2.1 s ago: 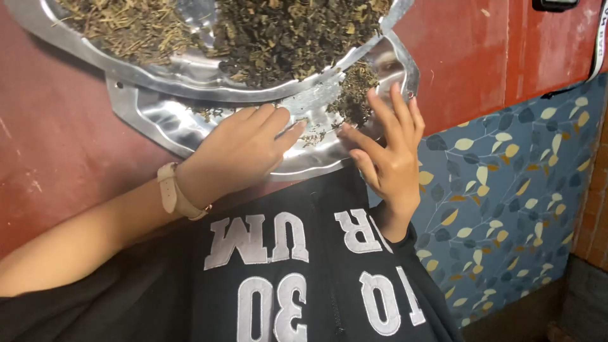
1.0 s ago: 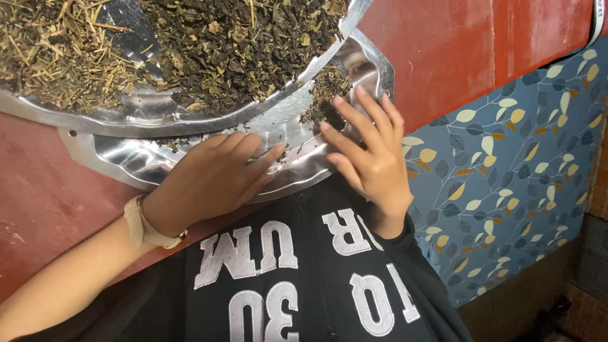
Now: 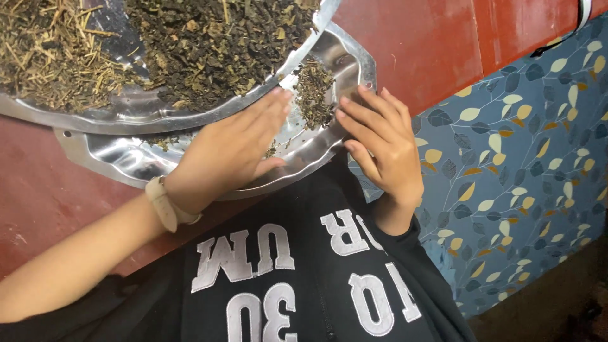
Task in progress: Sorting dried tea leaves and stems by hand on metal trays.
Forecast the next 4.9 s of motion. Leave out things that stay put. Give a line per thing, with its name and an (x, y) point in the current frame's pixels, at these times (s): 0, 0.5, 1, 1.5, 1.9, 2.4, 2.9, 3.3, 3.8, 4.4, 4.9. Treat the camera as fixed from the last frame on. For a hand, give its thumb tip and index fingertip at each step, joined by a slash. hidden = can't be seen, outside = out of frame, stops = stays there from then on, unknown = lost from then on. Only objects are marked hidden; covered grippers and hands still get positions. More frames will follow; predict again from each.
left hand: (290, 163)/(288, 103) (291, 174)/(277, 125) (286, 164)/(284, 134) (279, 156)/(276, 123) (271, 152)/(273, 135) (265, 149)/(277, 132) (268, 154)/(278, 136) (262, 154)/(279, 143) (281, 175)/(278, 116) (276, 157)/(258, 103) (274, 148)/(269, 109)
right hand: (346, 140)/(337, 115) (301, 150)/(307, 117) (318, 144)/(312, 124) (299, 140)/(294, 123) (297, 155)/(288, 133) (284, 146)/(280, 128) (300, 154)/(289, 146) (308, 143)/(294, 129) (337, 137)/(319, 128) (305, 121)/(314, 72) (293, 133)/(289, 102)

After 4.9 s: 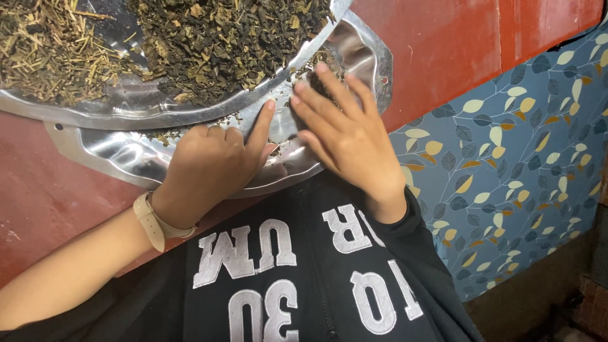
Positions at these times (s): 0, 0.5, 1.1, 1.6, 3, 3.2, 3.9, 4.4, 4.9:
small pile of dried tea leaf fragments: (318, 76) (318, 82) (315, 82) (318, 79) (314, 75) (311, 72) (313, 69) (313, 80) (300, 82)
left hand: (274, 145)/(270, 104) (233, 139)/(276, 120) (225, 172)/(268, 150) (252, 142)/(279, 120) (246, 147)/(274, 124) (230, 136)/(274, 109) (230, 123)/(247, 94) (220, 145)/(264, 121) (225, 145)/(268, 120)
right hand: (295, 131)/(292, 98) (313, 143)/(299, 125) (294, 146)/(285, 126) (293, 142)/(284, 112) (314, 108)/(301, 87) (307, 105)/(296, 83) (300, 122)/(283, 99) (328, 92)/(309, 62) (284, 103)/(283, 69)

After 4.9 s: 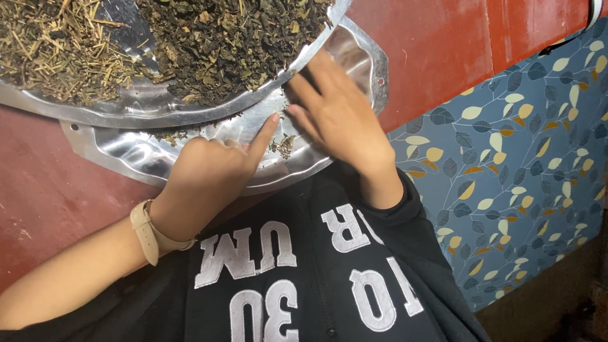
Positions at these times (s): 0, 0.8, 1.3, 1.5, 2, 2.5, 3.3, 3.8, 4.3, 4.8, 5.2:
small pile of dried tea leaf fragments: (302, 84) (329, 96) (328, 86) (329, 86) (329, 86) (327, 86) (332, 85) (326, 88) (328, 94) (330, 94) (329, 84)
left hand: (232, 145)/(272, 121) (235, 146)/(274, 127) (275, 174)/(276, 123) (271, 163)/(278, 120) (282, 173)/(283, 119) (209, 142)/(232, 115) (229, 140)/(260, 105) (266, 165)/(281, 127) (195, 147)/(205, 154) (261, 141)/(283, 110) (223, 136)/(265, 111)
right hand: (288, 104)/(286, 72) (353, 90)/(342, 85) (313, 116)/(306, 104) (296, 134)/(285, 123) (329, 121)/(306, 111) (342, 102)/(318, 86) (296, 141)/(277, 122) (297, 131)/(288, 121) (316, 123)/(307, 109) (326, 119)/(311, 108) (308, 112)/(283, 96)

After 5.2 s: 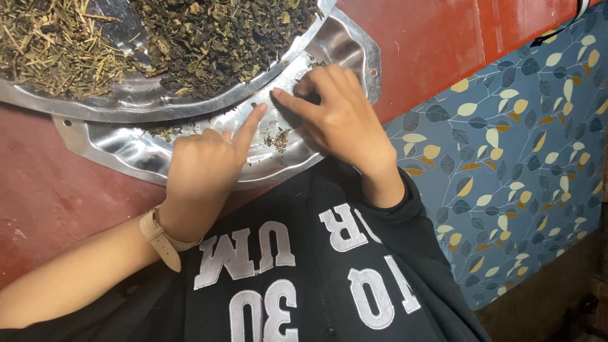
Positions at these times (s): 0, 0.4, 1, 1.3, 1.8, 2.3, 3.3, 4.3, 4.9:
small pile of dried tea leaf fragments: (316, 76) (316, 76) (316, 76) (326, 88) (314, 83) (308, 82) (325, 94) stops
left hand: (219, 132)/(260, 106) (204, 134)/(217, 126) (218, 142)/(269, 115) (239, 129)/(281, 104) (211, 124)/(223, 131) (249, 125)/(283, 103) (282, 165)/(282, 79) (244, 144)/(276, 109) (276, 123)/(238, 139)
right hand: (303, 105)/(277, 90) (284, 120)/(260, 108) (297, 113)/(287, 96) (351, 86)/(324, 69) (326, 122)/(308, 88) (322, 127)/(308, 111) (337, 182)/(322, 178) (320, 158)/(318, 165) (320, 156)/(327, 168)

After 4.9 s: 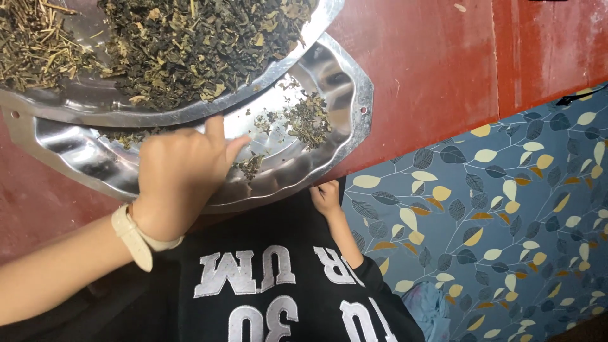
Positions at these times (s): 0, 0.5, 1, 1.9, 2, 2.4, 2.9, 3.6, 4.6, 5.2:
left hand: (252, 141)/(205, 151) (241, 150)/(188, 154) (277, 186)/(272, 133) (254, 159)/(265, 137) (265, 173)/(259, 119) (271, 184)/(281, 131) (279, 155)/(288, 116) (257, 145)/(291, 125) (216, 132)/(272, 92) (241, 126)/(279, 85)
right hand: (313, 181)/(319, 194) (314, 182)/(322, 196) (314, 181)/(319, 195) (313, 181)/(314, 192) (313, 180)/(314, 192) (312, 180)/(314, 192) (309, 180)/(310, 187) (309, 180)/(306, 184) (310, 179)/(308, 187) (311, 179)/(313, 190)

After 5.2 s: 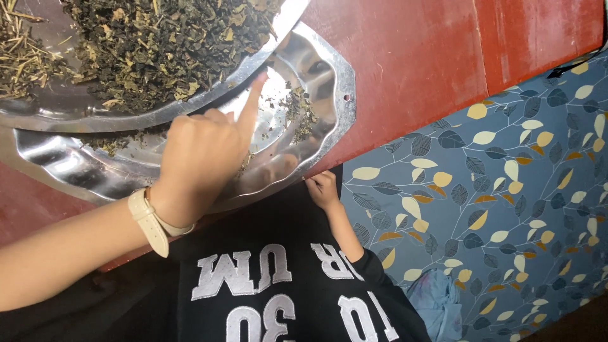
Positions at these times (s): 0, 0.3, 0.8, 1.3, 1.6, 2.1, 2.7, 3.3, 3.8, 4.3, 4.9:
left hand: (225, 125)/(260, 80) (242, 128)/(280, 91) (230, 129)/(273, 93) (235, 133)/(272, 107) (267, 144)/(279, 104) (260, 147)/(287, 121) (209, 137)/(256, 104) (241, 130)/(291, 109) (229, 127)/(280, 103) (225, 133)/(278, 108) (232, 154)/(292, 139)

